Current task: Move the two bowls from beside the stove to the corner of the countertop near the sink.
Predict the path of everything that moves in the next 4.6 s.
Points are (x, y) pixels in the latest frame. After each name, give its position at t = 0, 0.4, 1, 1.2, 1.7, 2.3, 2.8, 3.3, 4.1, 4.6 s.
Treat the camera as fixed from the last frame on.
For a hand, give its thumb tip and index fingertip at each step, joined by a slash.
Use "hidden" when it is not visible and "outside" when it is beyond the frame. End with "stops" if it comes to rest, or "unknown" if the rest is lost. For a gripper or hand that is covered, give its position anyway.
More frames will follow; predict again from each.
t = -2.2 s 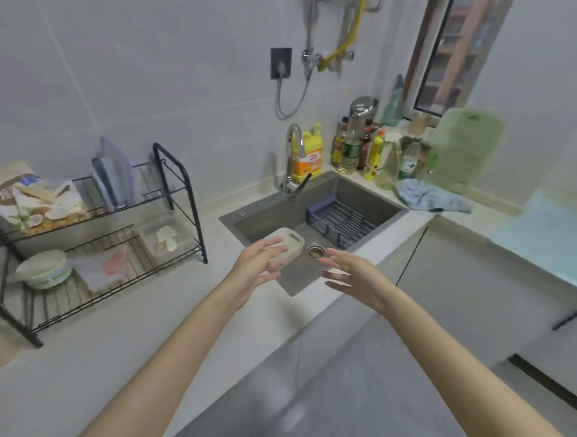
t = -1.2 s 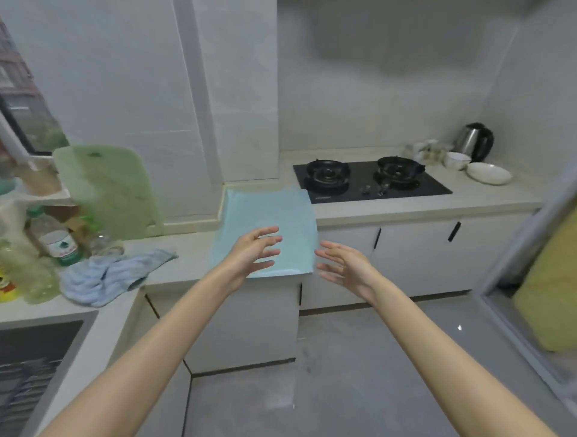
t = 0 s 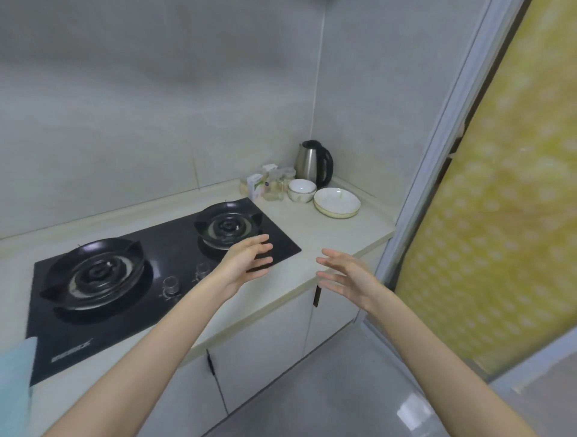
two stacked white bowls with red rim: (302, 190) (302, 190) (302, 190) (302, 190) (302, 189) (300, 183) (282, 189) (257, 254) hidden hidden
left hand: (268, 246)/(270, 235) (296, 203)/(295, 200) (296, 185)/(295, 188) (296, 185)/(297, 185) (304, 192)/(292, 190) (303, 187)/(289, 186) (292, 197)/(273, 193) (273, 270)/(248, 279) unknown
right hand: (324, 260)/(321, 251) (341, 200)/(338, 198) (330, 175)/(326, 175) (322, 176)/(317, 176) (315, 186)/(311, 185) (314, 179)/(308, 173) (294, 187)/(288, 178) (267, 240)/(254, 232) unknown

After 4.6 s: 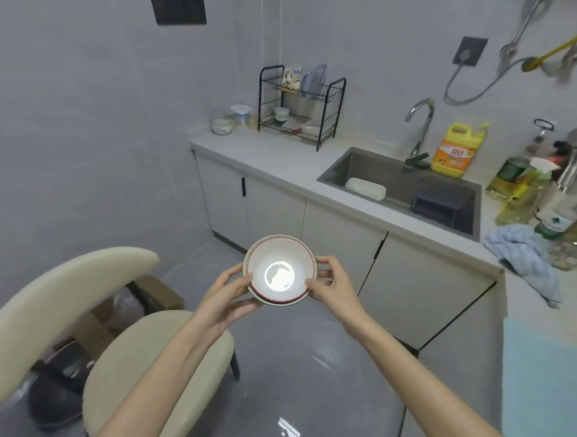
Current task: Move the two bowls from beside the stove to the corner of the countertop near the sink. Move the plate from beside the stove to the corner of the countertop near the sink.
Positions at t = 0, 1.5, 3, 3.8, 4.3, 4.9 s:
two stacked white bowls with red rim: (279, 270) (230, 124) (241, 119) (239, 118) (239, 118) hidden
left hand: (255, 277)/(251, 267) (220, 125)/(219, 124) (234, 123)/(235, 122) (243, 123)/(247, 124) (282, 138)/(289, 140) (349, 179)/(356, 185)
right hand: (308, 282)/(310, 263) (242, 127)/(243, 123) (249, 125)/(252, 126) (256, 126)/(257, 127) (293, 146)/(295, 147) (349, 196)/(355, 197)

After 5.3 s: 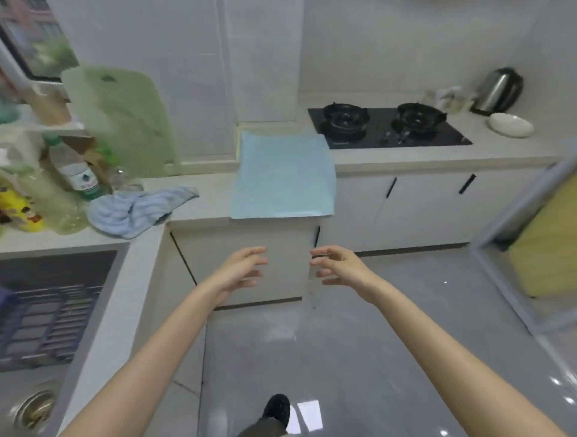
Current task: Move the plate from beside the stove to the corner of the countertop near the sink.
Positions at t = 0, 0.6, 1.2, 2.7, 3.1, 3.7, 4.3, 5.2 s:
white plate with green marks: (510, 125) (510, 125) (510, 125) (526, 115) (522, 119) (506, 100) (476, 106) (488, 246)
left hand: (267, 257)/(269, 247) (378, 177)/(382, 176) (474, 123)/(475, 122) (512, 117)/(513, 117) (511, 121)/(508, 120) (501, 108)/(489, 107) (491, 124)/(475, 124) (526, 274)/(522, 298)
right hand: (315, 260)/(311, 253) (417, 192)/(415, 189) (509, 144)/(503, 142) (540, 127)/(536, 126) (537, 131)/(536, 132) (522, 108)/(519, 106) (487, 111)/(474, 107) (457, 221)/(436, 218)

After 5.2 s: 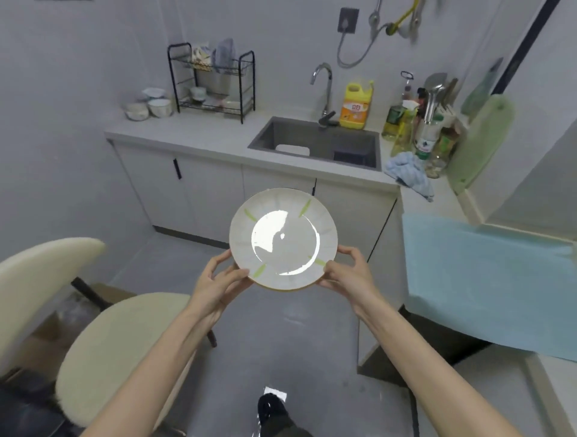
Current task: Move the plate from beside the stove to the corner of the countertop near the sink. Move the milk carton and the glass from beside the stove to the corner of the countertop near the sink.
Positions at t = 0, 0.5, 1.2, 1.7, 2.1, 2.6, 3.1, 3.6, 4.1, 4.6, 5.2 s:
white plate with green marks: (283, 239) (222, 162) (198, 123) (190, 116) (186, 118) (184, 121) (186, 122) (184, 123) (184, 123) hidden hidden
left hand: (249, 273)/(238, 253) (201, 186)/(189, 176) (181, 131)/(174, 129) (178, 121)/(171, 118) (174, 118)/(169, 118) (169, 119)/(165, 119) (168, 117)/(167, 118) (185, 120)/(189, 123) (251, 130)/(256, 132) (324, 165)/(330, 171) (437, 247)/(447, 259)
right hand: (326, 271)/(333, 251) (253, 176)/(259, 166) (220, 129)/(223, 126) (207, 117)/(210, 116) (201, 117)/(204, 116) (193, 119)/(198, 118) (193, 117)/(197, 119) (208, 122)/(210, 124) (268, 137)/(272, 139) (329, 181)/(337, 182) (429, 285)/(442, 293)

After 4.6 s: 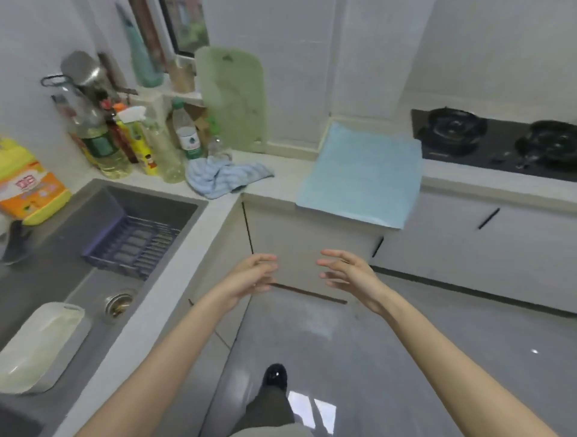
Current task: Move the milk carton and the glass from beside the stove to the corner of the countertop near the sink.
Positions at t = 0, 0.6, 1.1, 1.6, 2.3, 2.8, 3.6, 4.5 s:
left hand: (277, 265)/(279, 259) (449, 184)/(453, 183) (573, 164)/(575, 164) outside outside outside outside outside
right hand: (327, 263)/(322, 253) (492, 205)/(490, 199) outside outside outside outside outside outside

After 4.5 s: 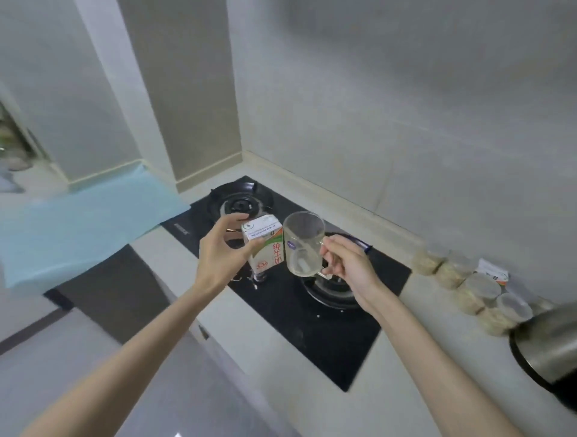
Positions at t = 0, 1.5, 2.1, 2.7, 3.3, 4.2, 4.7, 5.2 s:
small white and green milk carton: (264, 243) outside outside hidden hidden hidden hidden hidden
clear glass mug: (304, 244) outside outside outside hidden hidden hidden hidden
left hand: (264, 239)/(250, 217) outside outside unknown
right hand: (323, 241)/(321, 255) outside outside outside unknown

